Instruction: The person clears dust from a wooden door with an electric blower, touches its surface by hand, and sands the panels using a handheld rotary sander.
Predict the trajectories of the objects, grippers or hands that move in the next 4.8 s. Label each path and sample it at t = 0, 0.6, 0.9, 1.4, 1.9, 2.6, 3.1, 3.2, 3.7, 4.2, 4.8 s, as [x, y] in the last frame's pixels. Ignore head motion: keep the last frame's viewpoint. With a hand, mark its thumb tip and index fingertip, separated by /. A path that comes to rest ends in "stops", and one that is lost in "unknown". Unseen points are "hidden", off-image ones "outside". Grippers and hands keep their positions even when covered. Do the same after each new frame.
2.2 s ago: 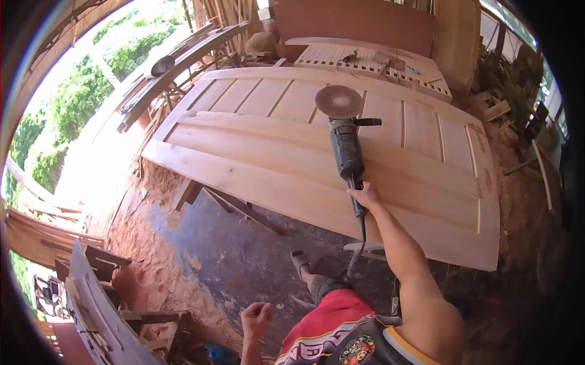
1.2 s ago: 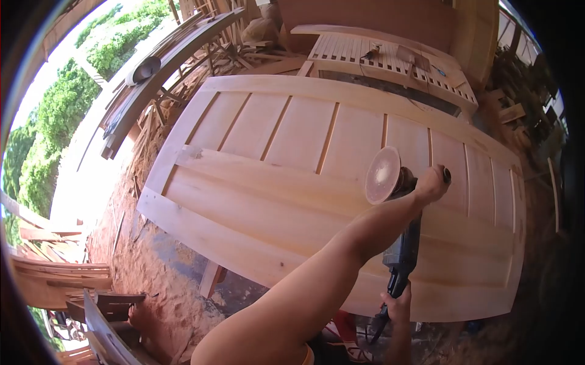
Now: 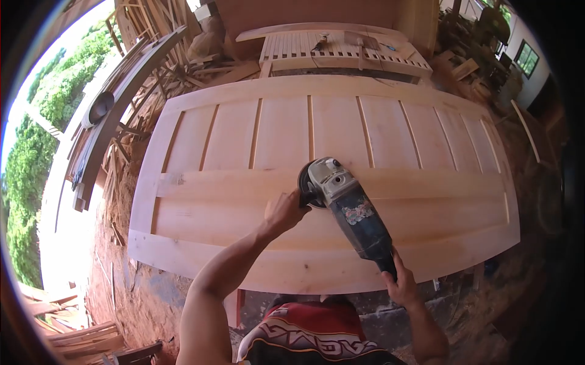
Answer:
dark teal rotary disc sander: [354, 212] [292, 200] [367, 207] [261, 195] [296, 194] [244, 196] [391, 212] [419, 215] [403, 214] [325, 205] [437, 204]
left hand: [308, 207]/[299, 198] [250, 199]/[246, 190] [320, 195]/[321, 189] [227, 195]/[225, 190] [254, 192]/[252, 188] [216, 194]/[211, 184] [340, 201]/[335, 194] [371, 201]/[368, 194] [354, 203]/[352, 197] [276, 199]/[270, 196] [393, 190]/[393, 186]
right hand: [383, 273]/[393, 247] [339, 264]/[344, 236] [397, 276]/[405, 257] [307, 258]/[313, 233] [342, 266]/[348, 242] [293, 262]/[293, 235] [417, 274]/[420, 255] [434, 277]/[437, 260] [425, 276]/[428, 259] [371, 265]/[372, 244] [448, 270]/[452, 256]

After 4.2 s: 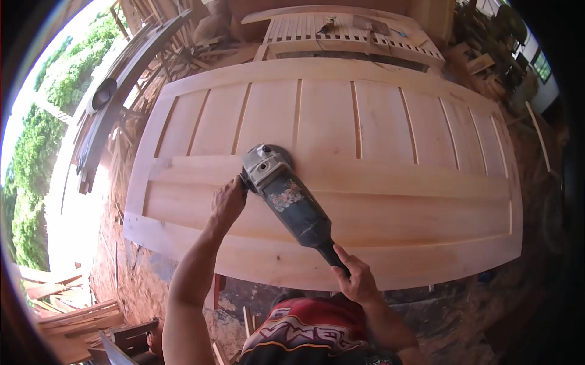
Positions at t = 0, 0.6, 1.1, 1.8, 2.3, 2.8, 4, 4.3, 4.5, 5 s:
dark teal rotary disc sander: [289, 200] [419, 215] [314, 198] [329, 209] [335, 217] [187, 189] [174, 186] [257, 197] [276, 202] [172, 186]
left hand: [248, 189]/[242, 185] [375, 187]/[375, 183] [261, 184]/[261, 181] [273, 192]/[273, 189] [280, 196]/[279, 193] [166, 186]/[164, 186] [160, 183]/[158, 180] [219, 178]/[220, 176] [240, 180]/[238, 173] [156, 173]/[156, 170]
right hand: [336, 269]/[339, 246] [429, 284]/[438, 268] [353, 270]/[359, 249] [367, 277]/[372, 257] [367, 288]/[378, 269] [214, 243]/[220, 224] [203, 239]/[201, 216] [284, 278]/[294, 257] [296, 284]/[311, 264] [186, 249]/[198, 235]

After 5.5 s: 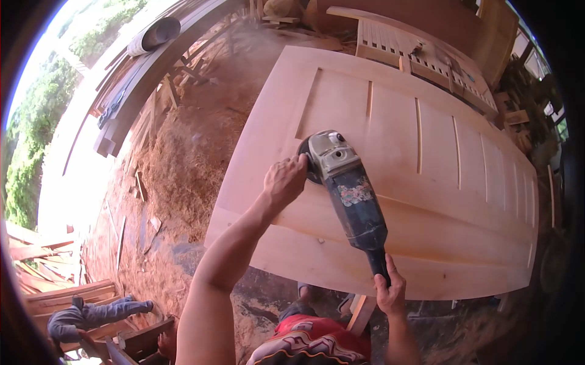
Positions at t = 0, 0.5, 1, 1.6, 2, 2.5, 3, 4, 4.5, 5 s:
dark teal rotary disc sander: [352, 195] [340, 179] [287, 192] [307, 194] [349, 203] [368, 198] [300, 106] [385, 214] [288, 168] [354, 199]
left hand: [302, 171]/[301, 166] [290, 157]/[288, 151] [237, 182]/[233, 177] [255, 180]/[251, 174] [293, 183]/[294, 176] [317, 172]/[318, 167] [256, 102]/[255, 97] [334, 176]/[333, 173] [246, 155]/[244, 149] [302, 175]/[300, 169]
right hand: [378, 276]/[386, 256] [371, 257]/[379, 236] [336, 264]/[340, 240] [351, 268]/[356, 244] [381, 280]/[387, 260] [390, 278]/[399, 257] [338, 159]/[343, 144] [395, 291]/[406, 274] [331, 245]/[338, 221] [384, 274]/[391, 256]

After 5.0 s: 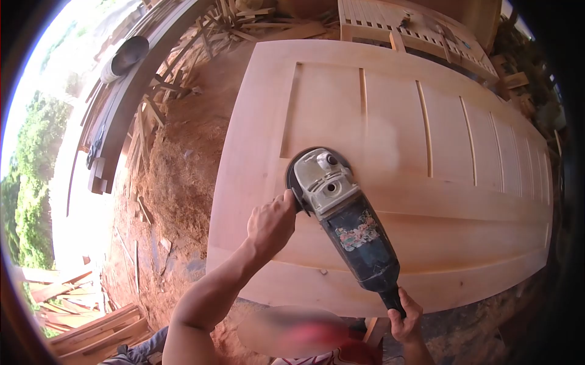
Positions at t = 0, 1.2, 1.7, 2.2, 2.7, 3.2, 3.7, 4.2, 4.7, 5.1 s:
dark teal rotary disc sander: [353, 233] [306, 209] [301, 191] [285, 289] [274, 251] [340, 246] [350, 249] [406, 251] [298, 186] [410, 247]
left hand: [289, 210]/[286, 204] [252, 194]/[244, 190] [240, 177]/[238, 172] [231, 280]/[225, 276] [221, 245]/[216, 241] [270, 234]/[266, 230] [281, 231]/[277, 229] [351, 223]/[352, 216] [242, 182]/[240, 177] [356, 211]/[357, 205]
right hand: [390, 311]/[399, 288] [366, 287]/[372, 263] [357, 268]/[363, 239] [349, 341]/[349, 322] [340, 318]/[342, 295] [389, 312]/[394, 288] [393, 316]/[402, 294] [417, 325]/[428, 304] [353, 276]/[360, 250] [416, 322]/[427, 302]

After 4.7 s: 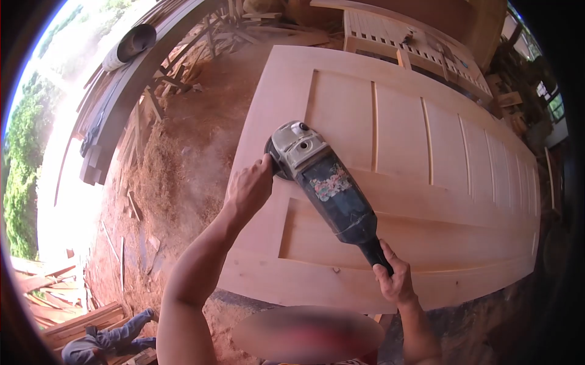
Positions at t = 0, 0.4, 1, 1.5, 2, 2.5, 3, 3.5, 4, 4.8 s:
dark teal rotary disc sander: [330, 187] [422, 246] [300, 224] [417, 244] [499, 251] [418, 231] [427, 237] [511, 246] [519, 253] [450, 240]
left hand: [270, 180]/[268, 176] [378, 212]/[379, 207] [245, 208]/[241, 200] [371, 216]/[371, 208] [487, 217]/[487, 212] [374, 202]/[376, 193] [387, 216]/[385, 207] [501, 219]/[501, 216] [512, 225]/[512, 222] [411, 218]/[411, 211]
right hand: [378, 271]/[383, 248] [425, 315]/[433, 297] [355, 300]/[362, 275] [425, 315]/[436, 296] [482, 307]/[487, 295] [430, 305]/[441, 284] [444, 304]/[453, 282] [503, 294]/[506, 284] [509, 296]/[510, 287] [462, 299]/[470, 279]

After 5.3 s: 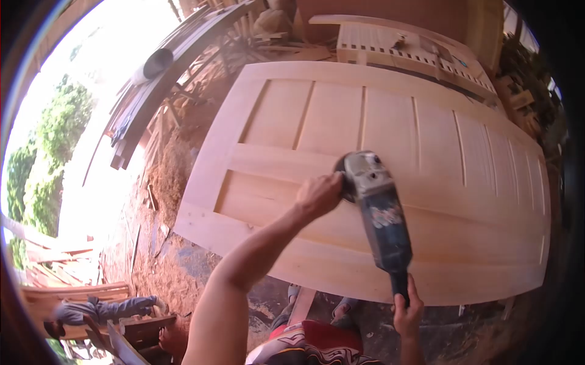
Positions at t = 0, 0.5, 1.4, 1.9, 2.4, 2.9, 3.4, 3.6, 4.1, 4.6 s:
dark teal rotary disc sander: [382, 215] [278, 185] [209, 221] [247, 105] [262, 72] [248, 108] [215, 187] [216, 180] [260, 73] [240, 83]
left hand: [330, 184]/[328, 180] [237, 171]/[236, 168] [184, 218]/[181, 215] [224, 107]/[224, 104] [240, 76]/[243, 74] [223, 108]/[224, 105] [188, 183]/[187, 179] [190, 176]/[188, 172] [238, 79]/[240, 77] [220, 90]/[221, 89]
right hand: [396, 292]/[404, 272] [305, 255]/[319, 236] [243, 275]/[247, 254] [265, 136]/[275, 125] [274, 97]/[283, 89] [263, 143]/[276, 133] [241, 232]/[245, 213] [242, 224]/[248, 207] [272, 95]/[283, 89] [253, 102]/[265, 96]

